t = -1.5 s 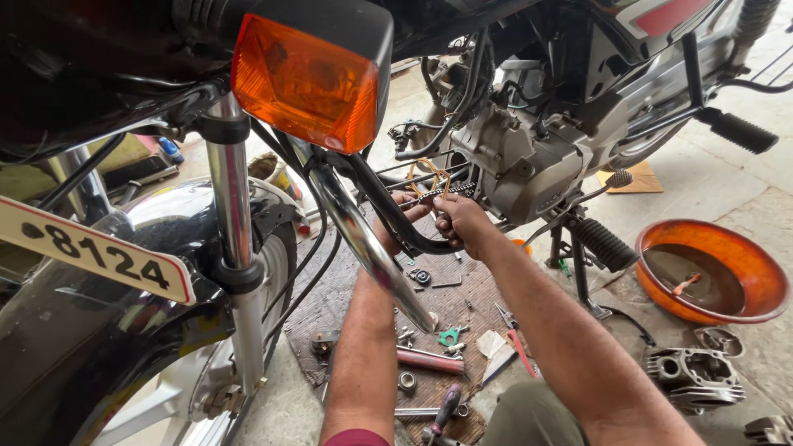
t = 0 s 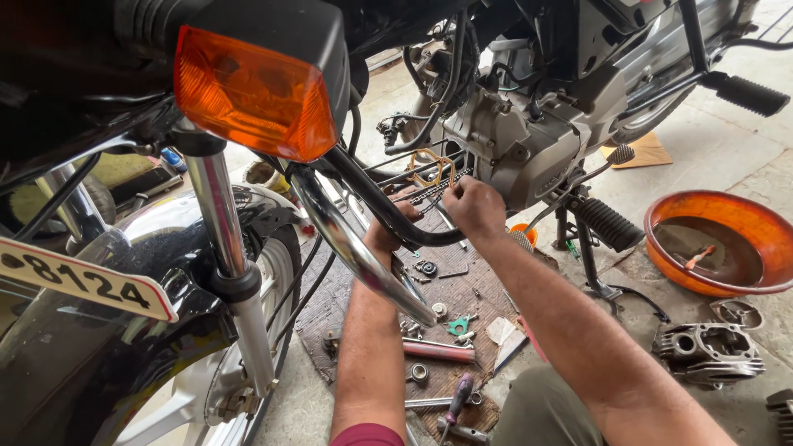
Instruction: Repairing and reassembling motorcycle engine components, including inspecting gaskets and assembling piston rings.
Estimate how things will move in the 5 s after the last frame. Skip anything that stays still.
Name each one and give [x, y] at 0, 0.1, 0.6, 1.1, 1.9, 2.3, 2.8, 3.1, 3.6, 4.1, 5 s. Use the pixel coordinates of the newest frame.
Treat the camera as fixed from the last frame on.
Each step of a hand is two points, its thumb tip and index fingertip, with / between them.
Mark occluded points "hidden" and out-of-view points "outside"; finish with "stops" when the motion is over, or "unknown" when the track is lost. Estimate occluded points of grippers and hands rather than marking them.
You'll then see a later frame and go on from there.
tan cylinder base gasket: [430, 171] [433, 174] [434, 172] [437, 170] [435, 170] [443, 167] [448, 162] [446, 162] [450, 167] [454, 168] [452, 162]
metal timing chain: [428, 191] [430, 193] [441, 205] stops
left hand: [411, 206]/[410, 200] [411, 204]/[415, 195] [422, 190]/[409, 185] [422, 180]/[423, 164] [420, 175]/[423, 160] [427, 174]/[426, 167] [431, 173]/[432, 172] [429, 177]/[432, 165] [425, 184]/[438, 160] [432, 179]/[433, 162] [507, 296]/[490, 271]
right hand: [448, 190]/[457, 199] [449, 192]/[458, 198] [448, 192]/[457, 197] [451, 191]/[458, 196] [452, 189]/[458, 195] [458, 185]/[465, 196] [456, 194]/[457, 196] [467, 172]/[462, 158] [463, 164]/[465, 159] [464, 162]/[468, 161] [465, 166]/[458, 160]

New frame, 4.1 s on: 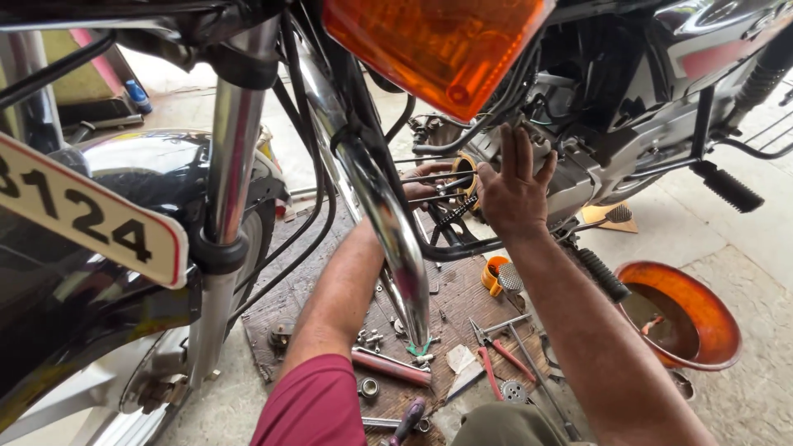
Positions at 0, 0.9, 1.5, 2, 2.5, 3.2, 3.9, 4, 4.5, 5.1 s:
tan cylinder base gasket: [466, 181] [462, 176] [459, 180] [459, 178] [456, 179] [461, 185] [461, 196] [464, 199] [470, 189] [470, 189]
left hand: [445, 187]/[446, 170] [500, 323]/[489, 294] [467, 197]/[435, 194] [453, 191]/[417, 194] [457, 196]/[436, 187] [468, 200]/[476, 205] [451, 218]/[451, 211] [450, 220]/[449, 212] [457, 220]/[454, 209] [441, 213]/[426, 211]
right hand: [484, 178]/[487, 178] [484, 182]/[477, 174] [481, 186]/[478, 175] [476, 187]/[475, 176] [471, 191]/[467, 170] [474, 203]/[480, 164] [477, 216]/[467, 169] [480, 221]/[473, 172] [538, 387]/[557, 327] outside/[634, 445]

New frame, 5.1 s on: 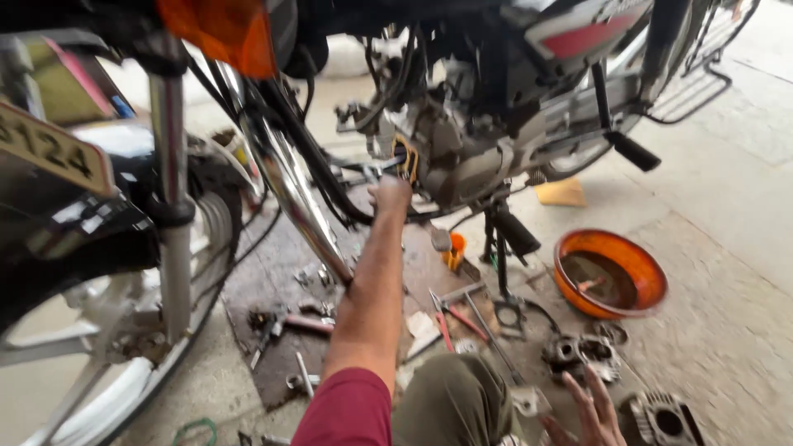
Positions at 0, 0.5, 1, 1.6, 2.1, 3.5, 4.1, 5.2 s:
silver piston: hidden hidden hidden outside outside [608, 384] [627, 397] [621, 392]
left hand: [405, 187]/[394, 188] [403, 178]/[394, 178] [515, 294]/[514, 286] [510, 358]/[511, 344] [494, 323]/[496, 311] [578, 354]/[594, 365] [593, 377]/[631, 387] [600, 367]/[630, 387]
right hand: [547, 411]/[570, 373] [541, 413]/[561, 372] outside outside outside outside outside [611, 425]/[611, 420]

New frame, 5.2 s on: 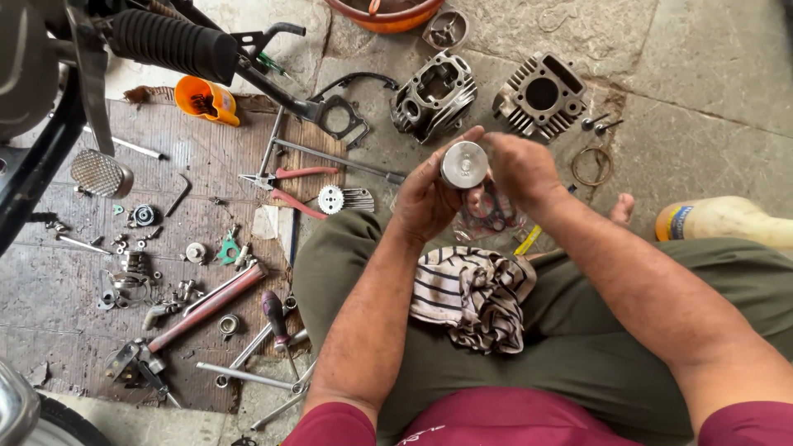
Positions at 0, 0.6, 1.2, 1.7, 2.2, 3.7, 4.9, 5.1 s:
silver piston: [465, 165] [473, 170] [474, 204] [480, 197] hidden [497, 209] stops
small clear circlip packet: hidden [548, 161] [534, 170] [540, 176] [518, 178] [494, 169] [512, 177] [508, 177]
left hand: [432, 152]/[478, 131] [450, 149]/[469, 146] [478, 204]/[462, 183] [475, 197]/[467, 176] [517, 189]/[521, 172] [488, 163]/[493, 176] [503, 185]/[502, 172] [510, 186]/[511, 175]
right hand: [496, 154]/[494, 148] [566, 163]/[553, 144] [548, 167]/[549, 161] [548, 174]/[544, 166] [532, 186]/[536, 168] [497, 198]/[503, 196] [526, 195]/[526, 168] [522, 183]/[526, 172]

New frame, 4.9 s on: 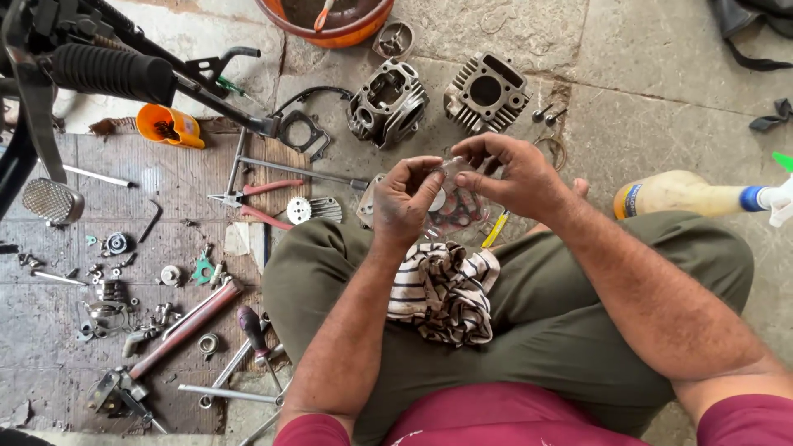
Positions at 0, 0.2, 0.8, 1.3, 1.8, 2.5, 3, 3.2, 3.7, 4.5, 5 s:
left hand: [439, 175]/[438, 164] [447, 177]/[447, 166] [446, 174]/[443, 160] [448, 179]/[445, 167] [436, 171]/[438, 171] [442, 173]/[442, 165] [456, 185]/[454, 179] [452, 182]/[456, 169] [450, 184]/[453, 173] [447, 180]/[450, 185] [441, 177]/[444, 180]
right hand: [461, 182]/[458, 158] [456, 172]/[459, 162] [456, 180]/[458, 170] [454, 174]/[456, 164] [453, 180]/[455, 176] [499, 185]/[491, 174] [468, 198]/[472, 190] [471, 188]/[472, 182] [464, 189]/[463, 178] [462, 182]/[466, 175] [460, 184]/[456, 173]

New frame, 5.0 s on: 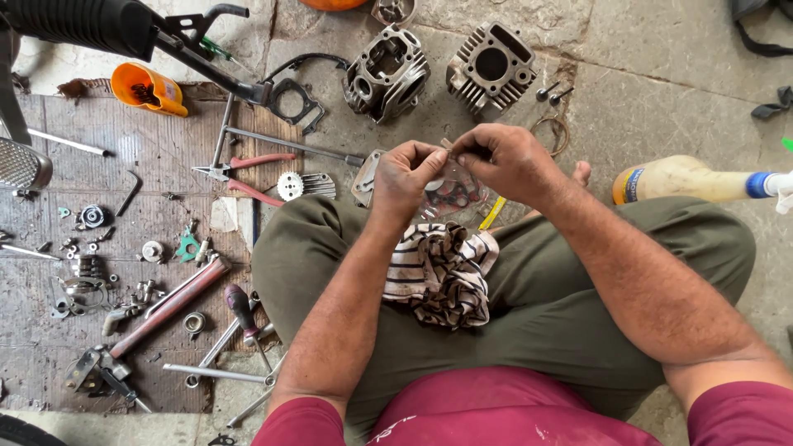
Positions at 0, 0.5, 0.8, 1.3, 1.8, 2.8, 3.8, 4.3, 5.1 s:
left hand: [442, 152]/[445, 155] [433, 139]/[434, 146] [380, 112]/[382, 120] [313, 124]/[294, 98] [450, 158]/[445, 150] [448, 158]/[438, 147] [443, 154]/[446, 150] [450, 159]/[451, 159] [406, 125]/[409, 125]
right hand: [462, 159]/[459, 148] [448, 167]/[457, 170] [436, 225]/[429, 220] [461, 166]/[449, 139] [461, 158]/[461, 139] [458, 160]/[463, 141] [459, 156]/[459, 140] [461, 153]/[461, 158] [577, 103]/[576, 93]

